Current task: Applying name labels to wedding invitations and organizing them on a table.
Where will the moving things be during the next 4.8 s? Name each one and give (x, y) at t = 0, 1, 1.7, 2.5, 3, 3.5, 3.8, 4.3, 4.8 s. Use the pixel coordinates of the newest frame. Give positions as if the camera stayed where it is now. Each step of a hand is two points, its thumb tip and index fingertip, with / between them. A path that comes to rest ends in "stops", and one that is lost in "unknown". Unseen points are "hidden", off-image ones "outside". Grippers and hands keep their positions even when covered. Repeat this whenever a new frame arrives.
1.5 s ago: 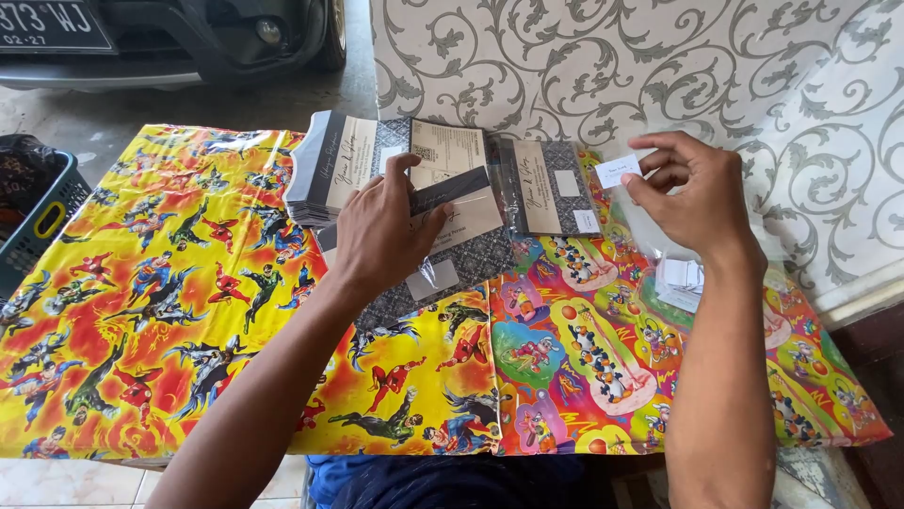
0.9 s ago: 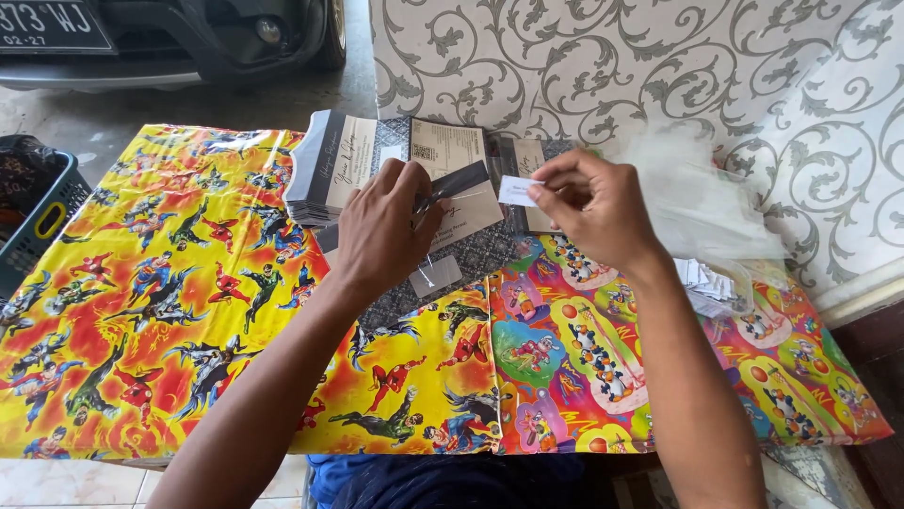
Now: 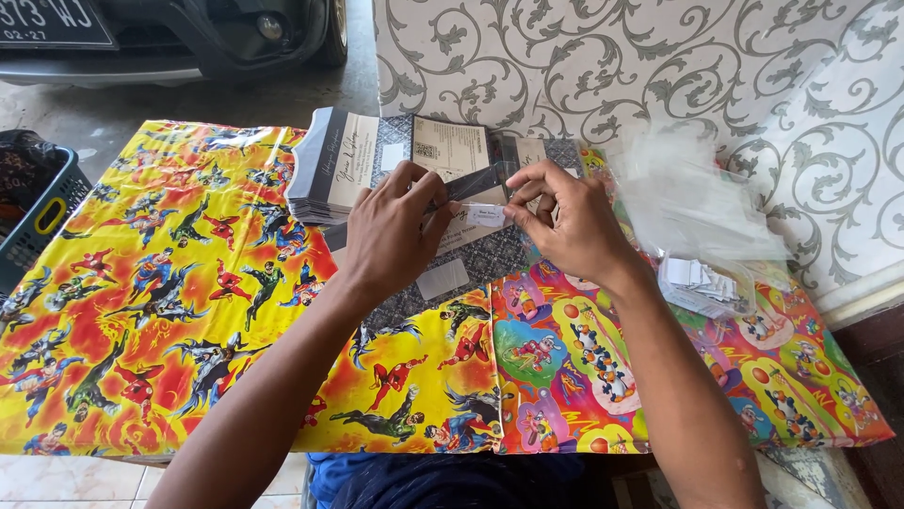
wedding invitation in clear plastic sleeve: (441, 246) (438, 243) (476, 254) (456, 294) (450, 285) (468, 264) (476, 286) (482, 322) (483, 328)
small white name label: (484, 215) (474, 263) (510, 274) (489, 310) (481, 308) (505, 341) (518, 353) (531, 378) (531, 380)
left hand: (450, 205)/(440, 207) (447, 196)/(431, 195) (452, 208)/(422, 160) (436, 204)/(432, 192) (419, 179)/(418, 179) (420, 166)/(423, 167) (420, 190)/(422, 190) (416, 248)/(421, 240) (422, 256)/(428, 238)
right hand: (514, 206)/(511, 186) (497, 236)/(506, 194) (542, 177)/(537, 157) (504, 203)/(499, 185) (497, 203)/(495, 197) (519, 172)/(514, 167) (512, 197)/(510, 196) (513, 238)/(505, 237) (506, 250)/(499, 247)

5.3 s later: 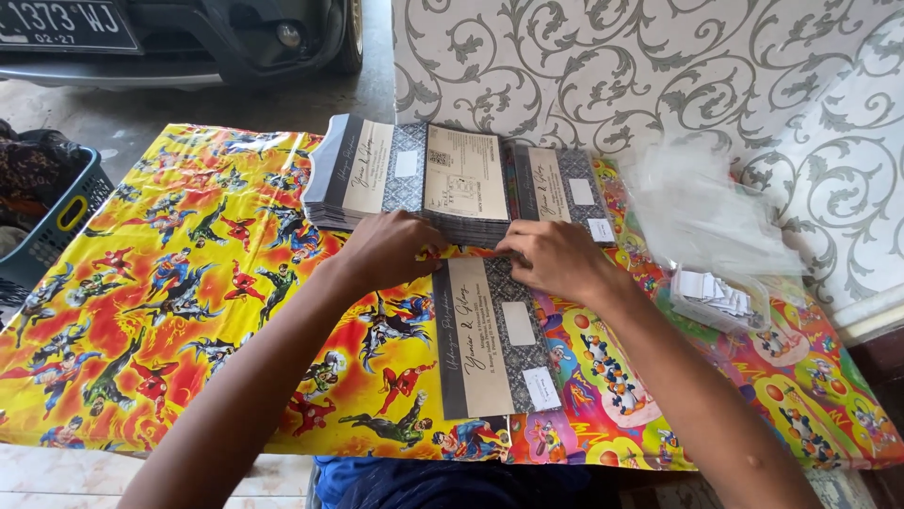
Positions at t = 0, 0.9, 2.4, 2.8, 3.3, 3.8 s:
wedding invitation in clear plastic sleeve: (493, 334) (493, 335) (493, 334) (493, 335) (502, 326) (519, 331)
small white name label: (541, 387) (540, 389) (539, 389) (539, 389) (559, 367) (587, 357)
left hand: (439, 264)/(448, 249) (439, 260)/(445, 257) (441, 261)/(444, 263) (433, 271)/(443, 267) (421, 277)/(431, 281) (420, 288)/(441, 298)
right hand: (517, 262)/(503, 257) (518, 264)/(509, 257) (519, 264)/(510, 266) (513, 264)/(512, 272) (539, 266)/(522, 273) (461, 266)/(486, 269)

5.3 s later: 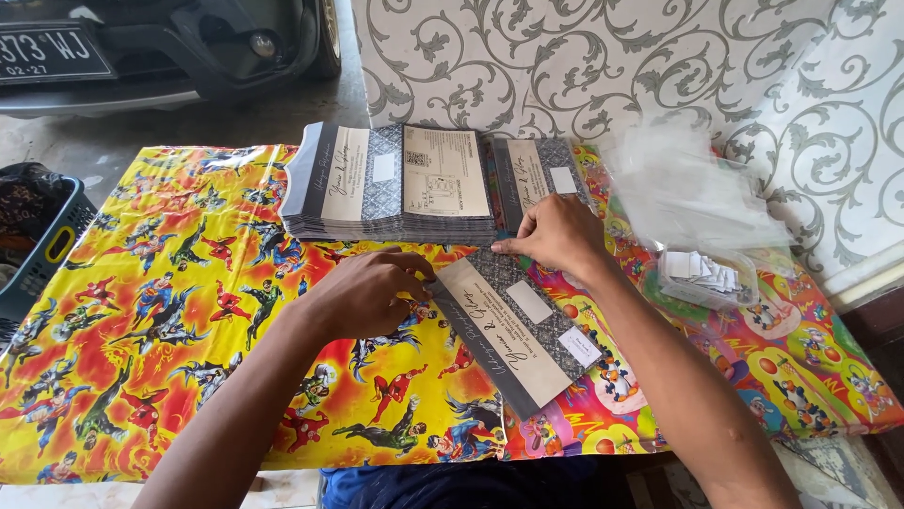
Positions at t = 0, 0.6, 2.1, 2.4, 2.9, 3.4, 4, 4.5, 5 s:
right hand: (503, 245)/(521, 250) (458, 258)/(489, 265) (433, 260)/(478, 283) (488, 244)/(524, 268) (506, 242)/(533, 268) (486, 252)/(517, 274) (424, 285)/(468, 303) (477, 242)/(512, 269) (437, 270)/(486, 290)

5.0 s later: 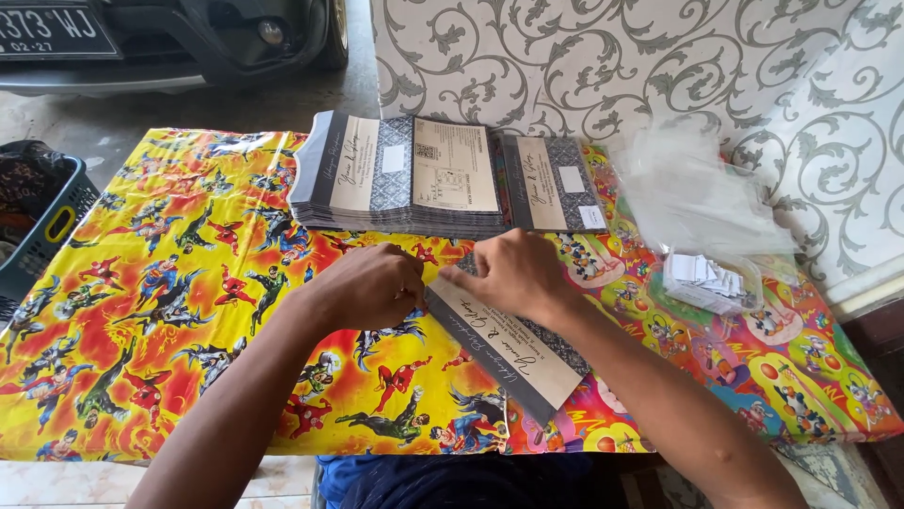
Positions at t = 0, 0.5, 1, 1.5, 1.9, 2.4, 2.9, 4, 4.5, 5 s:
right hand: (447, 264)/(494, 285) (440, 271)/(492, 290) (496, 242)/(539, 263) (456, 265)/(499, 287) (432, 283)/(481, 303) (490, 240)/(530, 265) (481, 249)/(516, 276) (492, 241)/(528, 267) (474, 248)/(510, 277) (428, 285)/(477, 309)

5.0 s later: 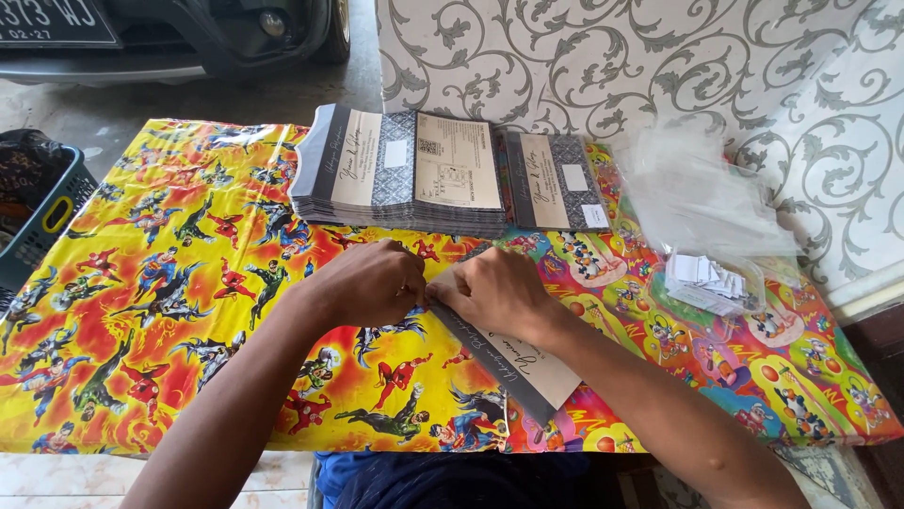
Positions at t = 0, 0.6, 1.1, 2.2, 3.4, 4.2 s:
wedding invitation in clear plastic sleeve: (514, 328) (513, 326) (513, 325) (512, 326) (488, 328) (479, 233)
small white name label: (580, 342) (583, 340) (583, 341) (582, 340) (534, 382) (433, 291)
left hand: (414, 292)/(425, 302) (414, 292)/(424, 303) (412, 291)/(427, 301) (415, 288)/(425, 299) (448, 287)/(443, 237) (430, 226)/(433, 198)
right hand: (429, 280)/(478, 305) (492, 238)/(534, 262) (481, 249)/(518, 270) (490, 240)/(528, 266) (479, 293)/(491, 243) (528, 234)/(524, 205)

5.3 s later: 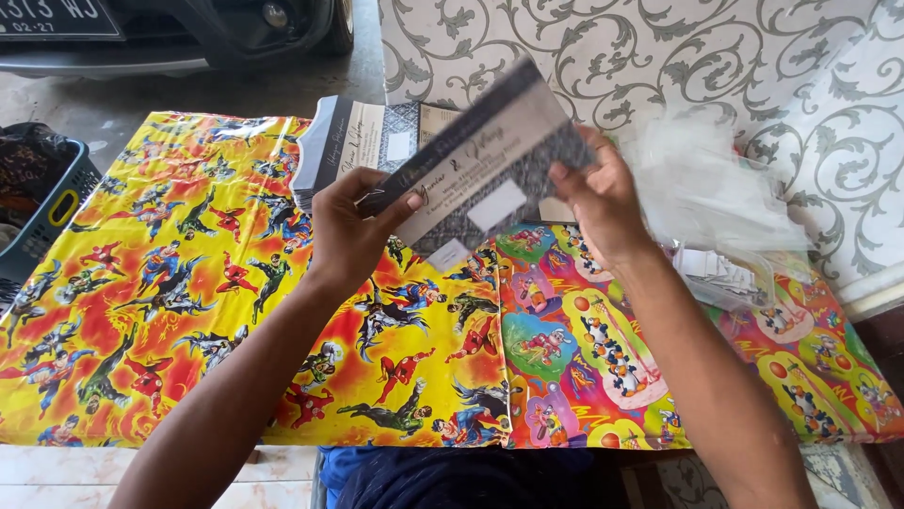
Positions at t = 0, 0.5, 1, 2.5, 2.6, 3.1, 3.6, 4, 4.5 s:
wedding invitation in clear plastic sleeve: (473, 167) (461, 186) (463, 175) (521, 108) (569, 80) (576, 144) (548, 171) stops
small white name label: (448, 256) (489, 232) (488, 234) (547, 194) (576, 176) (609, 195) hidden hidden hidden
left hand: (424, 200)/(411, 187) (433, 208)/(413, 184) (431, 207)/(416, 181) (406, 187)/(410, 164) (405, 185)/(410, 162) (407, 190)/(414, 165) (411, 197)/(418, 168) (411, 197)/(417, 167) (394, 195)/(398, 161)
right hand: (548, 169)/(564, 139) (505, 206)/(504, 208) (506, 210)/(503, 208) (556, 171)/(549, 157) (590, 152)/(588, 138) (618, 171)/(621, 151) (584, 190)/(593, 183) (549, 216)/(549, 197) (552, 219)/(557, 199)

